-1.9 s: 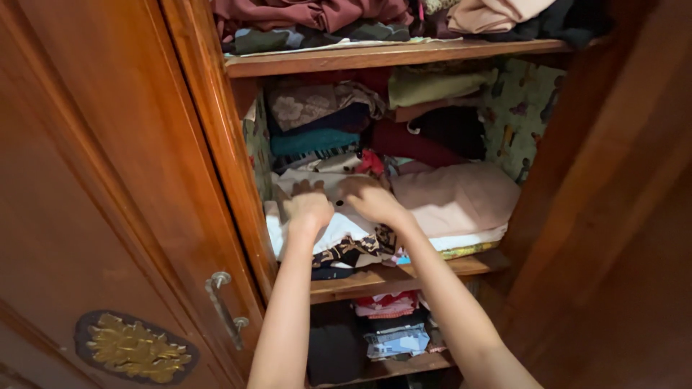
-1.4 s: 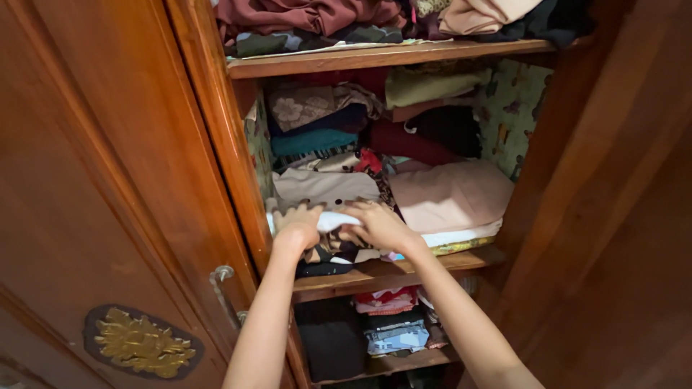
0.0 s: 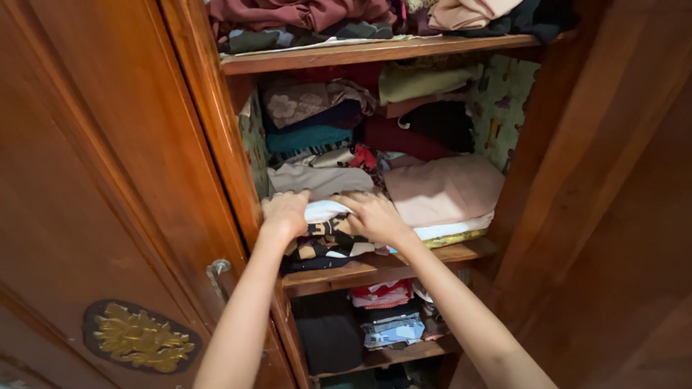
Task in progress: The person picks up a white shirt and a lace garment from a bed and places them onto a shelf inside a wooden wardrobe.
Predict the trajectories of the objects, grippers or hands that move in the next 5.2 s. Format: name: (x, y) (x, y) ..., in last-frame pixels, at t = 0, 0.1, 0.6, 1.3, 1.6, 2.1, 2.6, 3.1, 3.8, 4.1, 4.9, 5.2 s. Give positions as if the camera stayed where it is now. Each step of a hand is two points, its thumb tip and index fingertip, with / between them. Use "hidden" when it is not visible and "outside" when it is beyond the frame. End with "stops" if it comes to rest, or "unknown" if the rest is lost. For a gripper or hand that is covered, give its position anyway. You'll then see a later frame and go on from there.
white shirt with black buttons: (319, 191) (320, 192) (319, 187) (324, 197) (322, 197) (322, 199) (320, 205) (322, 206) (318, 209) (319, 209) (319, 201) (319, 202)
left hand: (304, 231)/(307, 199) (314, 239)/(314, 206) (292, 192)/(296, 189) (306, 236)/(302, 207) (305, 243)/(317, 202) (316, 201)/(311, 200) (326, 192)/(309, 180) (329, 189)/(292, 180) (326, 186)/(288, 179) (329, 185)/(284, 185) (331, 202)/(310, 186) (333, 203)/(312, 184)
right hand: (351, 216)/(335, 196) (346, 228)/(335, 203) (342, 202)/(339, 198) (360, 244)/(332, 208) (368, 228)/(342, 200) (350, 208)/(347, 191) (331, 198)/(330, 184) (330, 200)/(332, 179) (325, 188)/(323, 182) (328, 191)/(326, 183) (345, 208)/(351, 187) (347, 205)/(354, 186)

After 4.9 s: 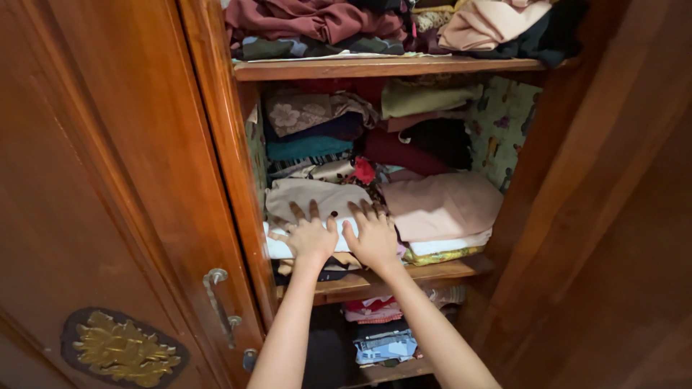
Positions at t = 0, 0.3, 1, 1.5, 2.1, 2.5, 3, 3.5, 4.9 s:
left hand: (331, 218)/(310, 200) (333, 218)/(311, 199) (295, 182)/(286, 172) (287, 171)/(284, 169) (312, 176)/(302, 169) (312, 198)/(307, 195) (307, 194)/(292, 194) (321, 201)/(311, 188) (327, 205)/(320, 193)
right hand: (345, 224)/(351, 203) (347, 222)/(354, 202) (329, 197)/(327, 184) (314, 198)/(314, 180) (304, 190)/(307, 193) (317, 200)/(316, 193) (333, 202)/(342, 189) (334, 209)/(350, 209) (358, 196)/(367, 179)

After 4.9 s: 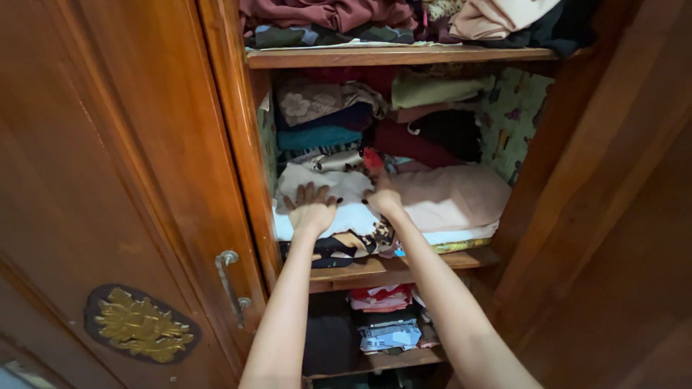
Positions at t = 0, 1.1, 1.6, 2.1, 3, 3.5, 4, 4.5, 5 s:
left hand: (333, 198)/(326, 185) (341, 202)/(328, 190) (347, 223)/(328, 202) (370, 286)/(348, 260) (387, 383)/(361, 352) outside outside outside outside
right hand: (365, 190)/(375, 172) (348, 204)/(355, 185) (364, 223)/(375, 196) (381, 277)/(391, 246) (402, 380)/(410, 340) outside outside outside outside

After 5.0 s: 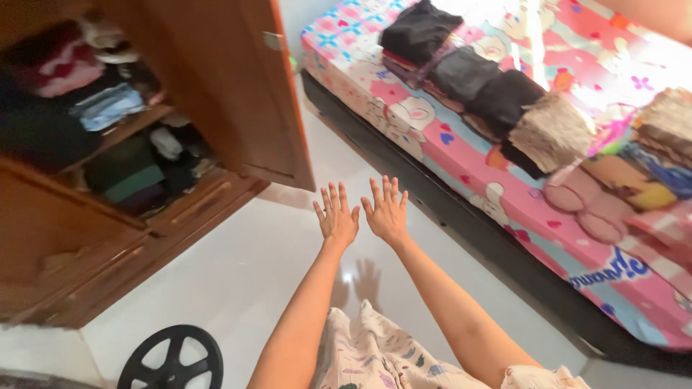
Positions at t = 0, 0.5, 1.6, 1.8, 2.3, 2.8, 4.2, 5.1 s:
beige lace garment: (552, 133) (552, 133) (552, 133) (552, 133) (552, 133) (552, 133) (552, 133) (604, 102)
left hand: (357, 207)/(339, 183) (408, 226)/(401, 197) (459, 207)/(459, 176) (464, 202)/(464, 171) (481, 184)/(483, 157) (515, 175)/(518, 149) (565, 134)/(576, 118) (563, 140)/(559, 127)
right hand: (363, 199)/(374, 178) (412, 221)/(428, 201) (467, 203)/(487, 193) (470, 198)/(490, 188) (486, 181)/(506, 174) (522, 172)/(543, 165) (582, 140)/(601, 138) (583, 143)/(592, 140)

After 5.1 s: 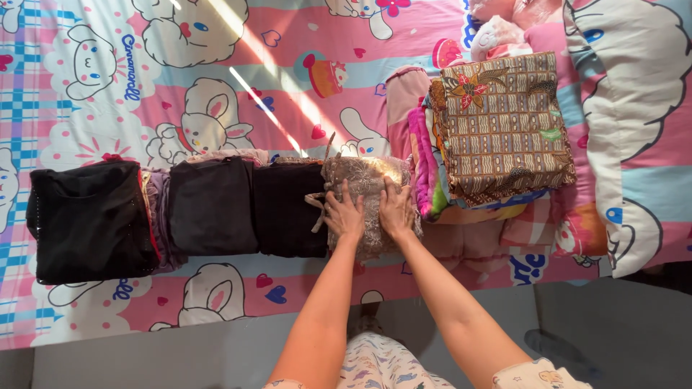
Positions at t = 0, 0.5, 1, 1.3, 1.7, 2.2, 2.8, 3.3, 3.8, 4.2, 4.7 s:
beige lace garment: (369, 203) (379, 221) (378, 217) (375, 219) (377, 221) (377, 219) (379, 215) (389, 213) (386, 214) (383, 211) (375, 212)
left hand: (361, 196)/(343, 178) (372, 216)/(375, 203) (403, 236)/(392, 203) (400, 240)/(390, 209) (317, 211)/(322, 176) (318, 207)/(319, 186) (312, 205)/(312, 193) (338, 209)/(335, 210) (344, 197)/(350, 197) (350, 208)/(340, 206) (345, 211)/(326, 211)
right hand: (382, 192)/(387, 175) (390, 214)/(410, 201) (408, 170)/(403, 166) (405, 171)/(408, 173) (370, 186)/(374, 178) (332, 214)/(330, 190) (353, 211)/(334, 198) (346, 207)/(361, 197) (361, 206)/(365, 189) (355, 202)/(359, 186) (369, 199)/(370, 186)

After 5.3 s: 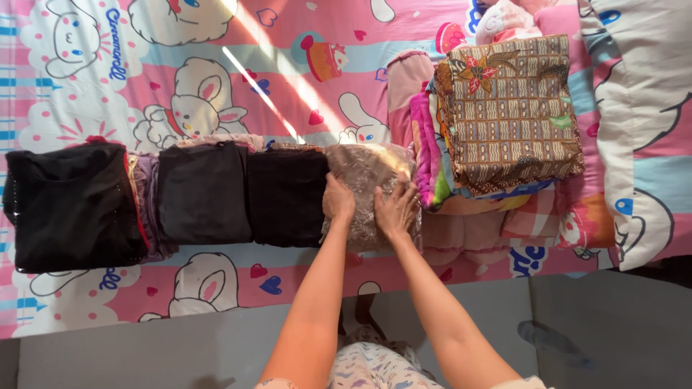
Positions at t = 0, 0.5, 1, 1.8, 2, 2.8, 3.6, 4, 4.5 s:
beige lace garment: (371, 196) (376, 214) (376, 214) (376, 214) (376, 214) (347, 212) (325, 182) (324, 147) (364, 75)
left hand: (343, 174)/(332, 171) (371, 191)/(360, 170) (371, 200)/(368, 180) (364, 200)/(340, 178) (366, 201)/(337, 181) (334, 191)/(289, 183) (302, 161)/(283, 163) (302, 118)/(291, 120) (348, 39)/(337, 50)
right hand: (379, 187)/(407, 170) (369, 192)/(386, 164) (378, 198)/(405, 176) (379, 200)/(397, 175) (368, 205)/(391, 175) (359, 188)/(362, 166) (334, 160)/(343, 136) (337, 120)/(345, 97) (385, 41)/(393, 19)

